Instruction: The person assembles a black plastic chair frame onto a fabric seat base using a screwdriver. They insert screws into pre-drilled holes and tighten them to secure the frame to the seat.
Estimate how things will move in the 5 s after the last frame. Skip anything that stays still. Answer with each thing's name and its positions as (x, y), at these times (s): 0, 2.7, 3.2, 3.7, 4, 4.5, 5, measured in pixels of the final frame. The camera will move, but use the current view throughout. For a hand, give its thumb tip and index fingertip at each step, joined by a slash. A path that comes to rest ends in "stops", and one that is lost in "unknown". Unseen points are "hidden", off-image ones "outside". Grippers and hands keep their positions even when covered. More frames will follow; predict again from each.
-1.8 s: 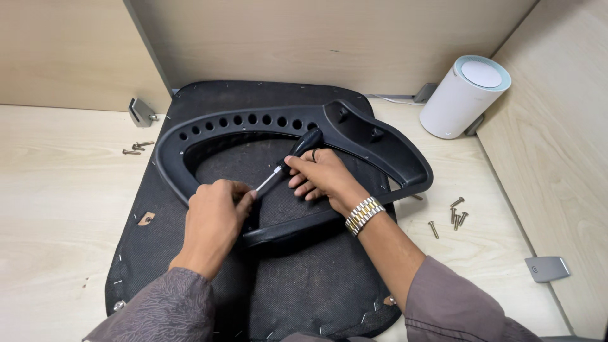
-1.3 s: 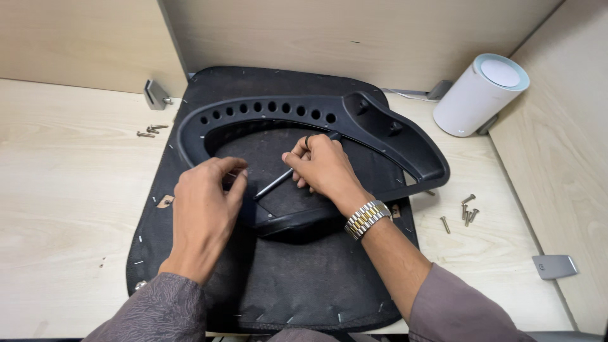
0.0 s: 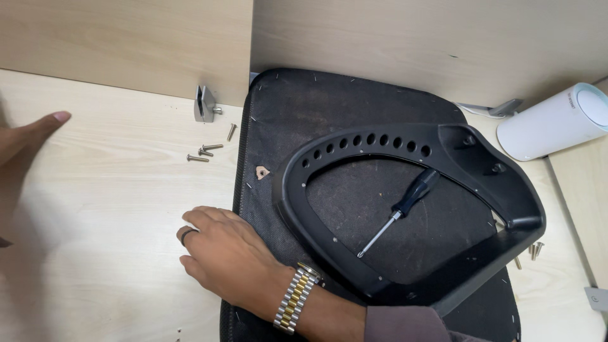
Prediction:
small silver screw: hidden hidden hidden hidden hidden (481, 210) (454, 223)
right hand: (186, 263)/(191, 244) (231, 271)/(226, 254) (236, 271)/(231, 256) (276, 236)/(270, 219) (403, 194)/(400, 173) (492, 219)/(486, 209) (466, 232)/(460, 221)

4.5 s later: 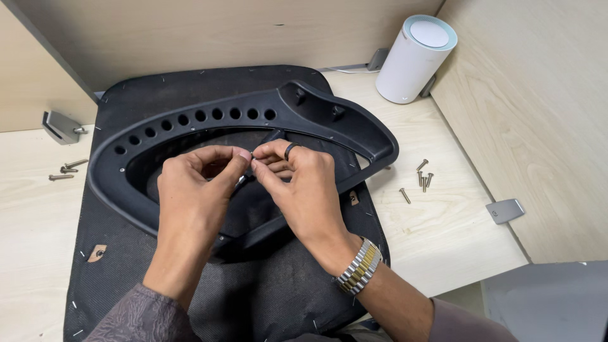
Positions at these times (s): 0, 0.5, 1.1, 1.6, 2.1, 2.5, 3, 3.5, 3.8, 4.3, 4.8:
black-handled screwdriver: (264, 144) (264, 144) (264, 144) (264, 144) (264, 144) (264, 144) (264, 144) (233, 172) (227, 173) stops
black plastic armrest frame with holes: (258, 104) (258, 104) (258, 104) (258, 104) (214, 102) (173, 115) (120, 142) stops
small silver screw: (252, 158) (245, 178) (239, 181) (236, 177) hidden hidden hidden (271, 162) (270, 165) (268, 163) hidden
left hand: (241, 155)/(241, 155) (238, 173)/(240, 184) (221, 183)/(232, 189) (90, 203)/(104, 193) (199, 220)/(205, 245) (179, 235)/(180, 262) (185, 215)/(181, 220) (251, 182)/(245, 160) (249, 180)/(238, 162) stops
right hand: (251, 163)/(252, 155) (249, 183)/(248, 174) (240, 190)/(240, 185) (240, 185)/(244, 184) (296, 132)/(299, 130) (266, 125)/(271, 121) (227, 140)/(230, 135) (277, 162)/(276, 157) (277, 162)/(274, 158) (274, 157)/(274, 157) (272, 160)/(266, 158)

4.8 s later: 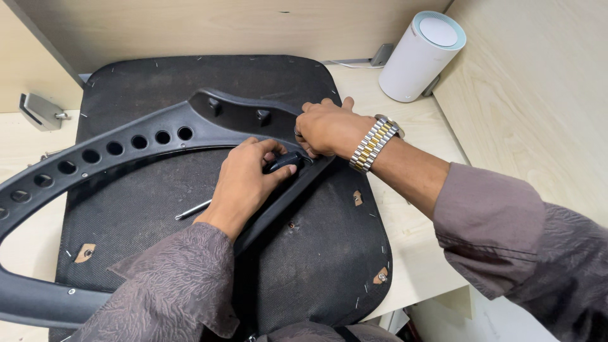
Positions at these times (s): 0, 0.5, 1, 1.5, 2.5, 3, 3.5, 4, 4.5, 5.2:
black-handled screwdriver: (281, 162) (280, 162) (281, 163) (280, 161) (283, 158) (313, 124) (357, 111) (354, 114) (354, 114) (346, 109)
left hand: (293, 172)/(281, 152) (293, 172)/(280, 155) (294, 173)/(280, 156) (294, 172)/(281, 156) (299, 168)/(285, 150) (346, 110)/(344, 89) (298, 159)/(295, 165) (308, 161)/(298, 170) (310, 161)/(297, 171) (304, 150)/(298, 158)
right hand: (314, 156)/(307, 153) (319, 153)/(317, 155) (313, 160)/(310, 152) (316, 154)/(323, 150) (330, 134)/(329, 137) (321, 130)/(317, 132) (370, 92)/(369, 103) (369, 96)/(366, 107) (371, 95)/(367, 107) (359, 98)/(362, 98)

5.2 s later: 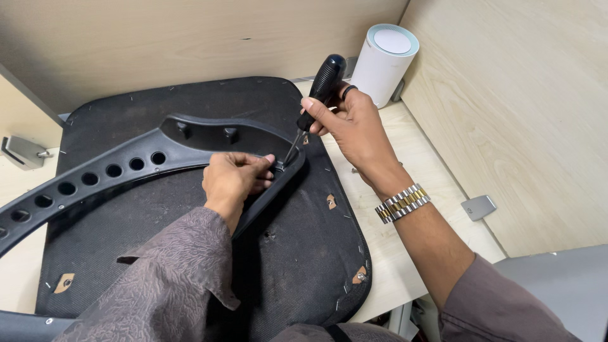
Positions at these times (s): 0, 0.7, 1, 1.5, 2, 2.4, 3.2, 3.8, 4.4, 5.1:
left hand: (272, 159)/(267, 167) (289, 142)/(292, 129) (295, 147)/(296, 134) (295, 148)/(296, 135) (295, 145)/(297, 136) (295, 147)/(299, 137) (295, 145)/(298, 135) (295, 150)/(295, 138) stops
right hand: (305, 103)/(312, 104) (289, 122)/(313, 125) (287, 128)/(303, 108) (284, 130)/(308, 116) (290, 129)/(298, 113) (290, 123)/(297, 117) (293, 124)/(311, 120) (293, 131)/(298, 120) (291, 130)/(289, 110) (287, 128)/(289, 111)

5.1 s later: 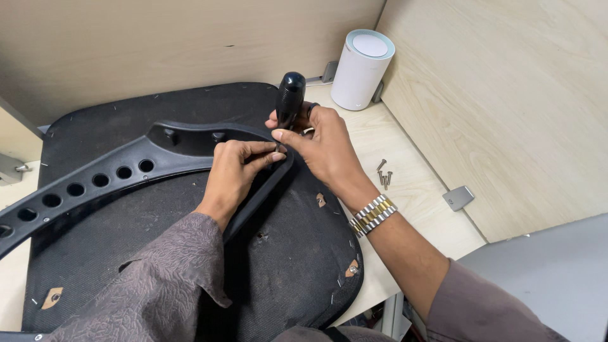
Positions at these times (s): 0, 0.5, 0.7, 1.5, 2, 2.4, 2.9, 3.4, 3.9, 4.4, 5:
right hand: (273, 133)/(274, 117) (270, 135)/(266, 115) (268, 136)/(275, 123) (263, 135)/(280, 117) (274, 134)/(281, 120) (274, 134)/(271, 120) (264, 133)/(264, 114) (260, 132)/(273, 126) (263, 137)/(282, 129) (269, 138)/(279, 127) (273, 134)/(273, 123)

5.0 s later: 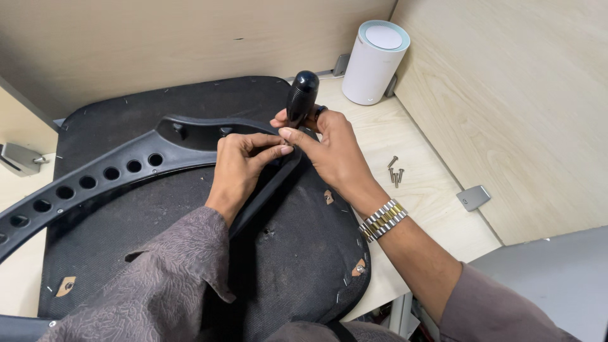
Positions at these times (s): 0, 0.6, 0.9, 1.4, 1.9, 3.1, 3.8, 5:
right hand: (281, 128)/(281, 118) (287, 128)/(283, 113) (280, 131)/(291, 127) (282, 123)/(289, 106) (317, 46)/(309, 105) (278, 129)/(273, 120) (288, 129)/(284, 111) (279, 134)/(298, 127)

